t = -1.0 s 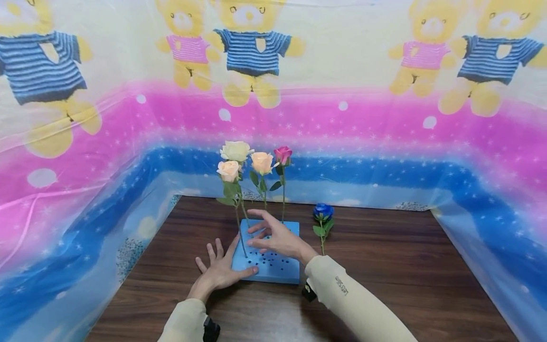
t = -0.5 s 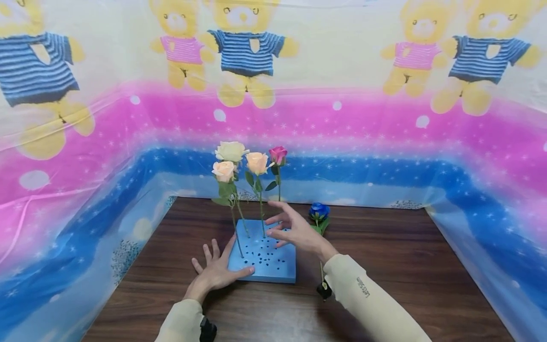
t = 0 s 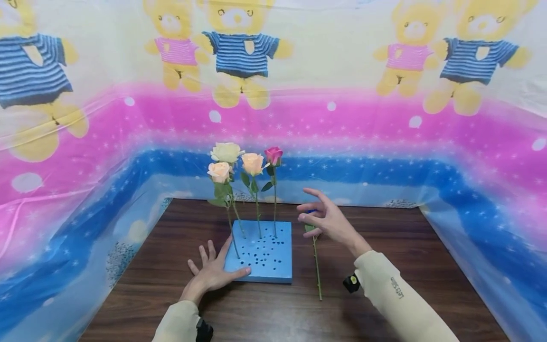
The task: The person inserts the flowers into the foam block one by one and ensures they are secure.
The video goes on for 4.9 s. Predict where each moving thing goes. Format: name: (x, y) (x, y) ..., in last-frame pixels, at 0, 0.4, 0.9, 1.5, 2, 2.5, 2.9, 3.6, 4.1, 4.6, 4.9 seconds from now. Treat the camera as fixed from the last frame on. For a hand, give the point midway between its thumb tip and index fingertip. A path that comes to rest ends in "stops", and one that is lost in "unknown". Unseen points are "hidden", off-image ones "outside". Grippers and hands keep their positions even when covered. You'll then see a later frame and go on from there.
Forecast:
blue rose: (315, 243) (315, 243) (315, 243) (315, 243) (315, 243) (314, 242) (315, 241) (317, 239) (318, 238) (319, 228) (323, 211)
right hand: (296, 200) (322, 198) (324, 217) (310, 246) (306, 253) (306, 255) (308, 252) (311, 244) (313, 246) (313, 238) (315, 230)

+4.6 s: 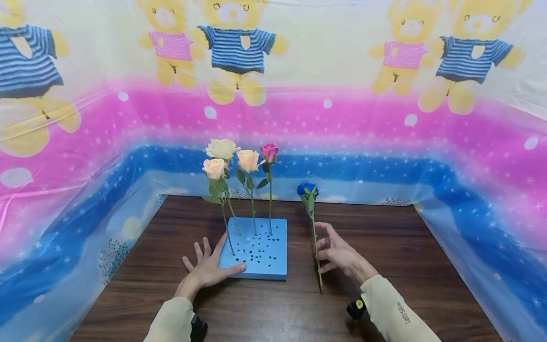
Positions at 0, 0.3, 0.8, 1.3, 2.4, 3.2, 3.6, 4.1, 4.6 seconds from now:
blue rose: (314, 225) (318, 209) (326, 188) (341, 181) (294, 189) (271, 199) (267, 202) (264, 201) (261, 201)
right hand: (308, 236) (311, 227) (314, 211) (323, 204) (282, 210) (263, 218) (260, 219) (257, 220) (256, 223)

